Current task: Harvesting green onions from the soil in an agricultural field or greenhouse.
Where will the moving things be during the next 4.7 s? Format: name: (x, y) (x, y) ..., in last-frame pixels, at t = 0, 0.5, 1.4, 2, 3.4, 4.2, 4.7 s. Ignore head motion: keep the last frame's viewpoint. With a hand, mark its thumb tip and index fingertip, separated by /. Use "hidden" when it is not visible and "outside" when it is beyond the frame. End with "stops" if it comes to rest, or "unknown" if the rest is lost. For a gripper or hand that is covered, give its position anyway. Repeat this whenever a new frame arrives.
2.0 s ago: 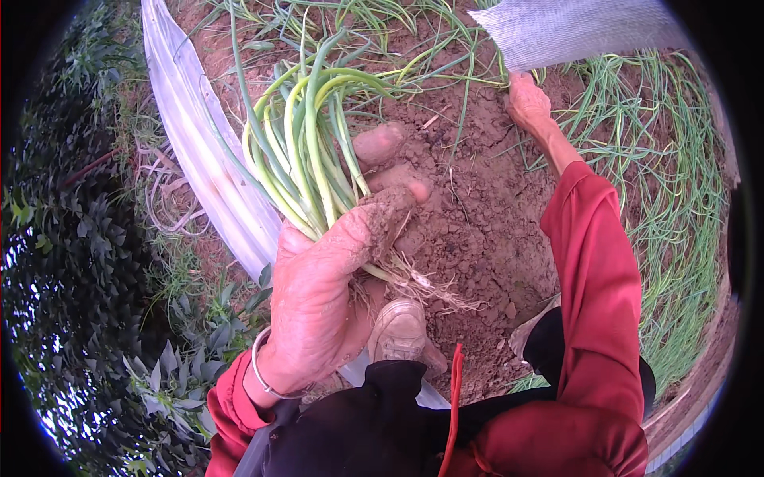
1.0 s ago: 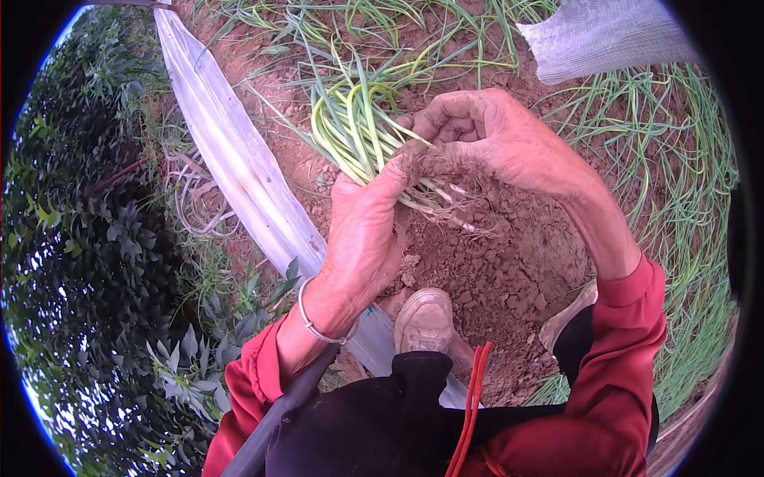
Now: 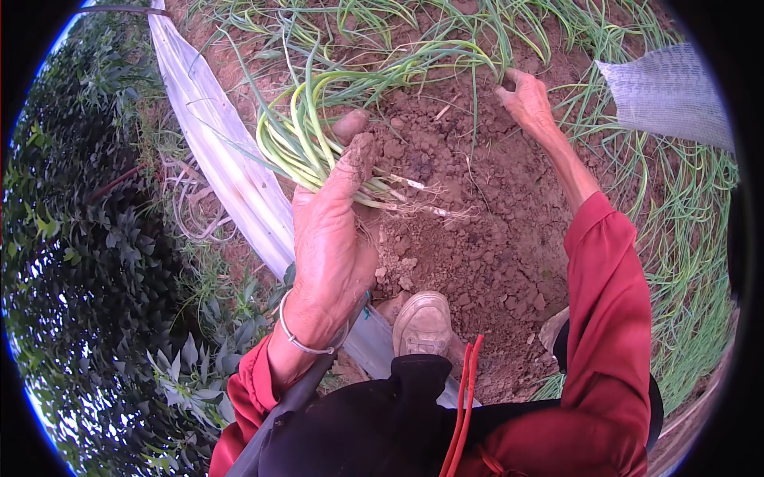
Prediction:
small bunch of green onions: (320, 157) (314, 166) (301, 161) (315, 156) (292, 158) (291, 163) (313, 154)
left hand: (359, 145)/(353, 120) (355, 146)/(354, 121) (313, 150)/(335, 123) (346, 145)/(343, 124) (328, 143)/(326, 114) (323, 145)/(327, 121) (352, 141)/(347, 122)
right hand: (500, 86)/(501, 75) (489, 84)/(486, 77) (481, 87)/(479, 69) (413, 97)/(417, 94) (460, 100)/(461, 94) (456, 101)/(455, 90) (448, 97)/(448, 93)

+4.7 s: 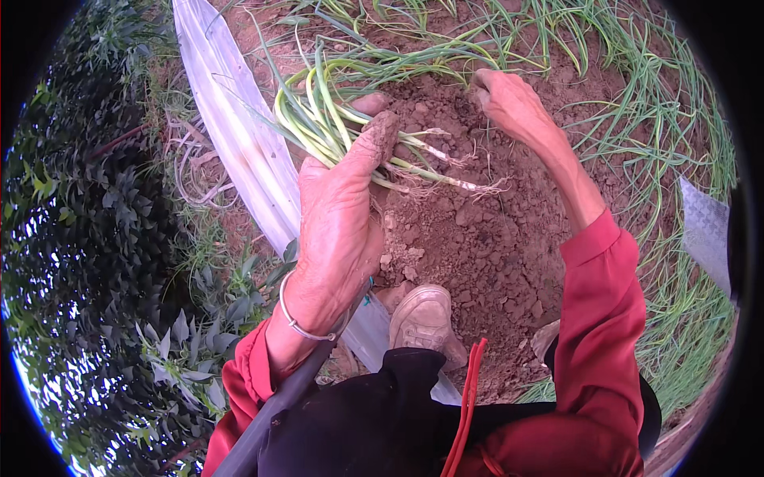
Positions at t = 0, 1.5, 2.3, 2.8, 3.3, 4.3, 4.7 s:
small bunch of green onions: (334, 134) (188, 166) (230, 174) (231, 168) (215, 157) (264, 136) (321, 166)
left hand: (379, 126)/(374, 104) (214, 145)/(210, 86) (283, 140)/(281, 80) (280, 143)/(282, 81) (258, 141)/(265, 76) (306, 179)/(337, 68) (485, 370)/(544, 224)
right hand: (474, 92)/(474, 87) (431, 116)/(427, 107) (432, 107)/(431, 100) (414, 117)/(432, 97) (444, 118)/(444, 100) (310, 265)/(310, 261) (300, 260)/(300, 254)

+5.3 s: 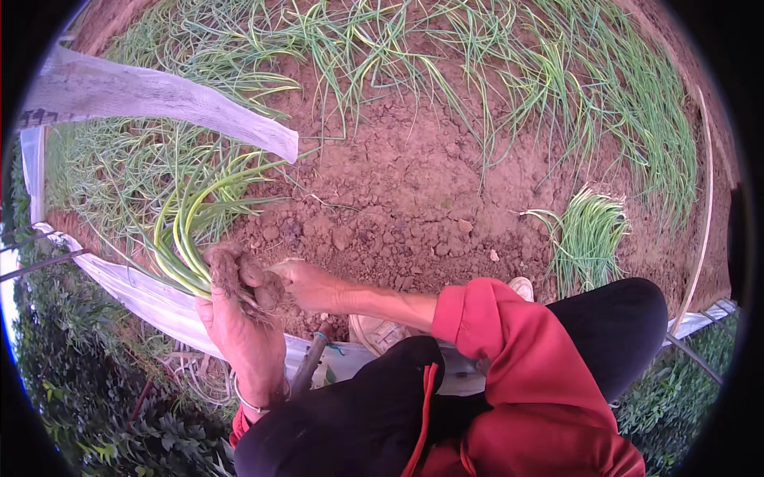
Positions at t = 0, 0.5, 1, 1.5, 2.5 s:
small bunch of green onions: (193, 265) (254, 199) (328, 136) (360, 193) (406, 227)
left hand: (216, 259)/(231, 245) (295, 273)/(280, 245) unknown
right hand: (278, 295)/(266, 295) (265, 241)/(266, 242) (363, 151)/(364, 149) (399, 177)/(392, 175) (417, 142)/(410, 136)

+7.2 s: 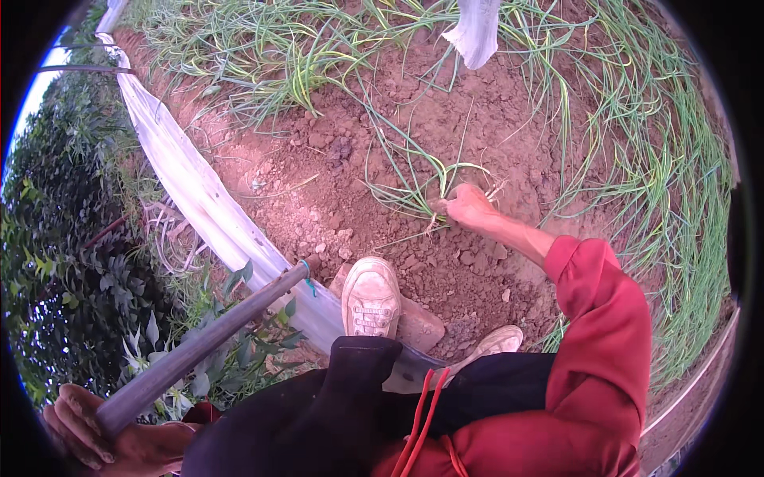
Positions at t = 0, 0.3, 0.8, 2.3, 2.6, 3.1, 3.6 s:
right hand: (434, 207)/(454, 209) (448, 179)/(447, 169) (477, 150)/(471, 141) (465, 56)/(468, 44) (463, 54)/(467, 45) (466, 49)/(470, 43) (494, 187)/(482, 179)

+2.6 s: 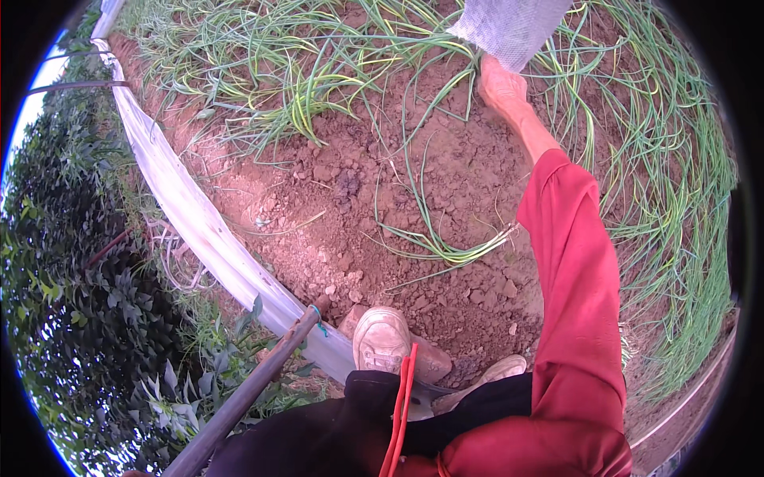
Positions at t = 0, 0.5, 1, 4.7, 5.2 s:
right hand: (486, 70)/(490, 59) (489, 65)/(493, 56) (512, 222)/(500, 212) (454, 91)/(460, 76) (497, 226)/(482, 208)

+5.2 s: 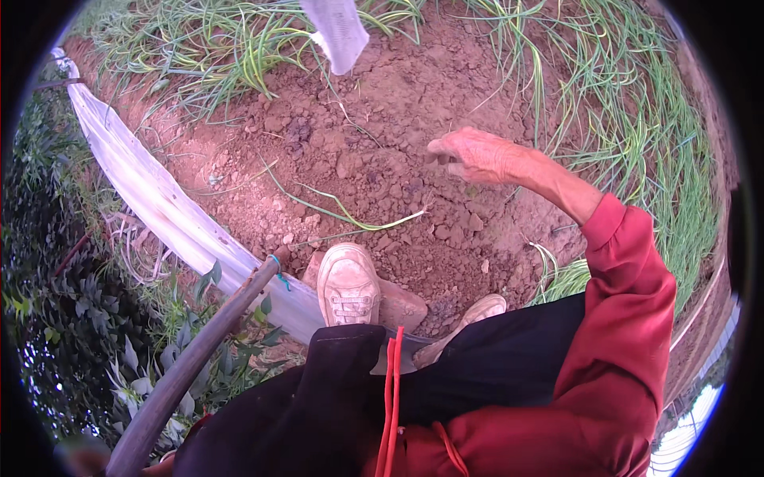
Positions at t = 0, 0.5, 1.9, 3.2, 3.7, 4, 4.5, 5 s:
thick bundle of green onions: (563, 280) (563, 280) (578, 273) hidden (554, 40) (570, 25) (550, 93) (506, 172)
right hand: (454, 157)/(437, 141) (616, 276)/(613, 270) (591, 255)/(589, 272) unknown

